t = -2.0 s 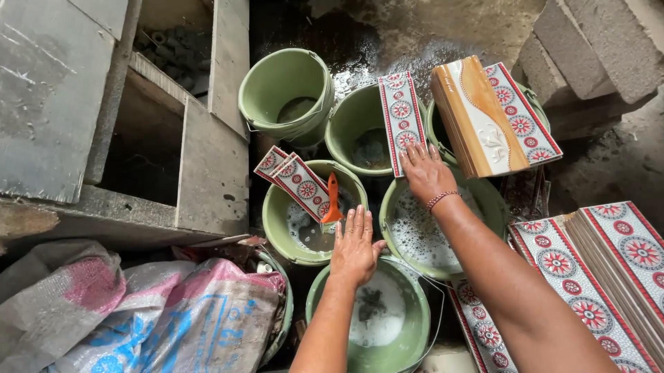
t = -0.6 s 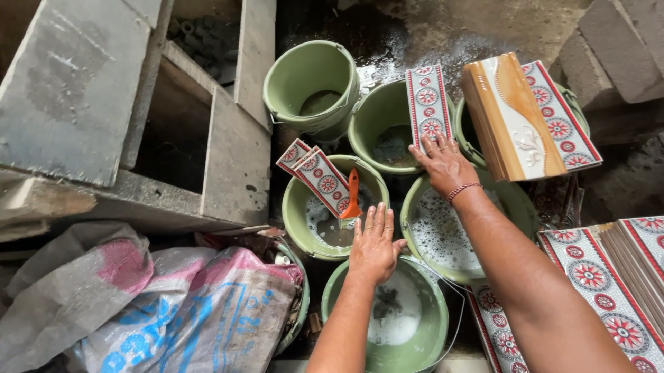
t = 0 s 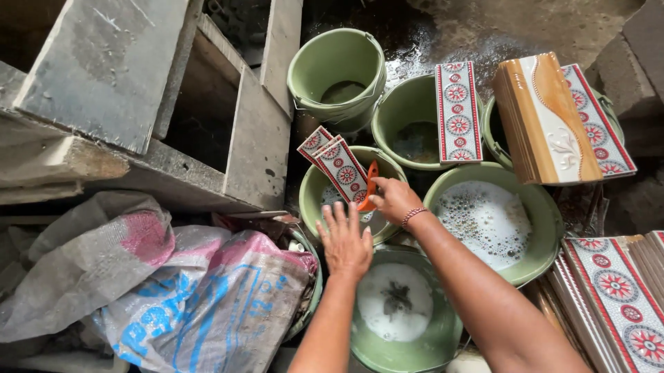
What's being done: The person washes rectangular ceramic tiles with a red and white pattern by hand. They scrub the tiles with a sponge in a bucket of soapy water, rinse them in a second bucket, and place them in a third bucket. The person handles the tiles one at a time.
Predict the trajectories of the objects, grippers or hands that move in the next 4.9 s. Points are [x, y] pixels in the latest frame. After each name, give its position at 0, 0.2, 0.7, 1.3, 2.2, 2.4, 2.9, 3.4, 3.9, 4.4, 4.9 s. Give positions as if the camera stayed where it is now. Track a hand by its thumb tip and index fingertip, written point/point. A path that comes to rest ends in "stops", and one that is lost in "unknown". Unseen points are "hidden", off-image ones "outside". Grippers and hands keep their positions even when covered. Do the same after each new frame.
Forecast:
orange-handled paintbrush: [369, 194] [369, 193] [363, 202] [337, 164] [343, 188] [364, 222] [317, 159] [348, 136] [344, 130] [345, 140] [353, 170]
left hand: [371, 231]/[358, 204] [369, 233]/[353, 205] [365, 229]/[347, 203] [362, 236]/[345, 210] [363, 236]/[346, 208] [360, 236]/[344, 207] stops
right hand: [371, 198]/[370, 183] [361, 202]/[372, 177] [358, 207]/[362, 198] [342, 172]/[340, 161] [356, 208]/[359, 205] [370, 233]/[372, 224] [328, 171]/[325, 163] [359, 146]/[359, 137] [356, 137]/[353, 132] [356, 154]/[354, 143] [365, 186]/[362, 182]

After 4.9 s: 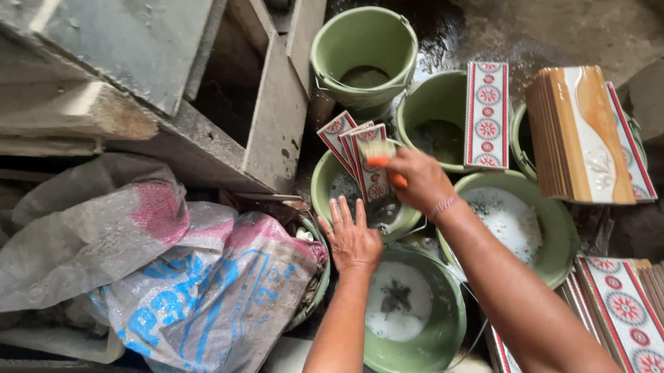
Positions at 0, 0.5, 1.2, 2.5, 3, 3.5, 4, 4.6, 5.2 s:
orange-handled paintbrush: [380, 161] [376, 180] [376, 200] [379, 213] [374, 153] [369, 150] [369, 209] [374, 212] [385, 180]
right hand: [386, 179]/[385, 174] [377, 190]/[374, 182] [375, 208]/[374, 206] [379, 215]/[378, 214] [385, 157]/[378, 160] [372, 158]/[371, 153] [366, 215]/[368, 212] [371, 215]/[381, 210] [390, 193]/[389, 184]

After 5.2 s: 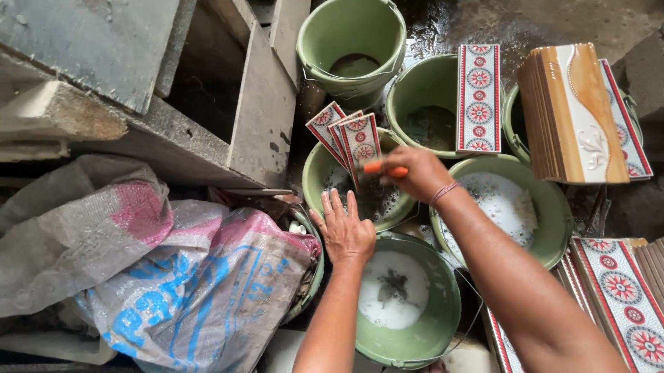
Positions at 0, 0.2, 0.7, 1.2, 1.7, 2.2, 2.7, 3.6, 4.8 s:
orange-handled paintbrush: [376, 168] [377, 203] [393, 197] [387, 199] [396, 213] [406, 221] [392, 213] [362, 139] [359, 194]
red and white patterned tile: [363, 153] [363, 153] [369, 149] [366, 169] [385, 169] [405, 175] [373, 172] [354, 154] [354, 154]
left hand: [363, 222]/[349, 192] [361, 224]/[349, 192] [361, 156]/[358, 119] [353, 146]/[346, 142] [356, 145]/[376, 140] [385, 158]/[381, 163] [353, 146]/[346, 143] [352, 211]/[338, 180] [353, 216]/[340, 180]
right hand: [382, 181]/[380, 172] [375, 214]/[375, 207] [377, 219]/[374, 193] [379, 216]/[376, 203] [383, 225]/[396, 220] [390, 233]/[394, 226] [386, 234]/[384, 226] [361, 168]/[360, 161] [366, 205]/[368, 209]

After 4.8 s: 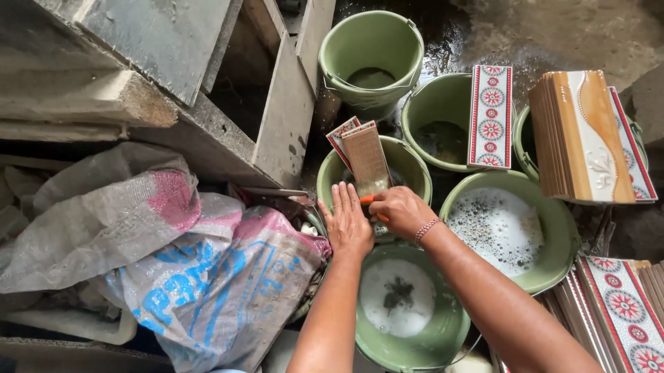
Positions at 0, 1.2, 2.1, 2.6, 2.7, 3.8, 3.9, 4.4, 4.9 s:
orange-handled paintbrush: [369, 200] [380, 214] [381, 198] [374, 180] [367, 160] [386, 202] stops
red and white patterned tile: [367, 161] [367, 161] [367, 161] [367, 161] [367, 161] [360, 156] [361, 157] [371, 191] [407, 257]
left hand: [361, 221]/[350, 185] [363, 221]/[352, 183] [359, 223]/[353, 184] [357, 217]/[354, 184] [356, 218]/[352, 184] [356, 218]/[352, 185] [357, 217]/[352, 184] [363, 221]/[346, 184] [388, 219]/[381, 217]
right hand: [375, 212]/[377, 215] [378, 228]/[375, 225] [384, 216]/[387, 214] [382, 196]/[376, 193] [376, 175]/[368, 174] [356, 168]/[350, 137] [363, 167]/[351, 138] [368, 179]/[376, 174] [431, 269]/[435, 269]

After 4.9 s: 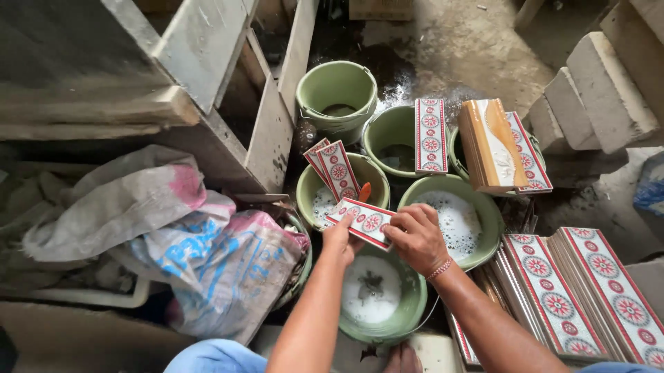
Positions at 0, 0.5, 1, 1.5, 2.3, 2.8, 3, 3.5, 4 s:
red and white patterned tile: [364, 223] [378, 243] [361, 273] [367, 272] [366, 266] [363, 264] [363, 267] stops
gray scrubbing cloth: [370, 284] hidden hidden hidden [365, 306] [379, 261] [374, 267] [379, 251] [386, 258]
left hand: [354, 212]/[349, 215] [380, 237]/[354, 233] [341, 279]/[342, 281] [363, 286]/[361, 277] [352, 296]/[356, 274] [355, 294]/[355, 277] [355, 293]/[352, 274] [352, 295]/[342, 268] [351, 297]/[344, 270]
right hand: [382, 230]/[386, 233] [396, 277]/[408, 222] [388, 285]/[368, 253] [382, 283]/[391, 275] [370, 317]/[368, 310] [358, 287]/[360, 261] [377, 280]/[372, 275] [378, 261]/[374, 252] [375, 280]/[372, 263]

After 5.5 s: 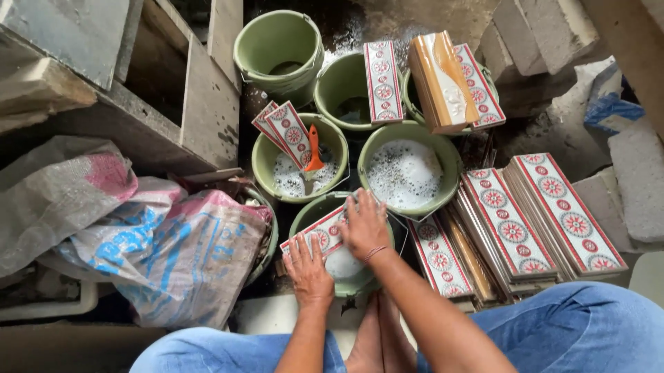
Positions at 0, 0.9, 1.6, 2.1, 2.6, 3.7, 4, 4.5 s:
gray scrubbing cloth: [363, 207] [353, 202] [377, 210] [376, 203] [342, 206] [373, 207] [359, 224] [373, 204]
left hand: [318, 267]/[313, 235] [326, 257]/[314, 235] stops
right hand: [335, 221]/[348, 196] [324, 231]/[338, 198] [349, 227]/[359, 201] [340, 219]/[364, 191] [313, 231]/[327, 201] [345, 228]/[359, 200] [336, 249]/[342, 218] [341, 223]/[361, 195]

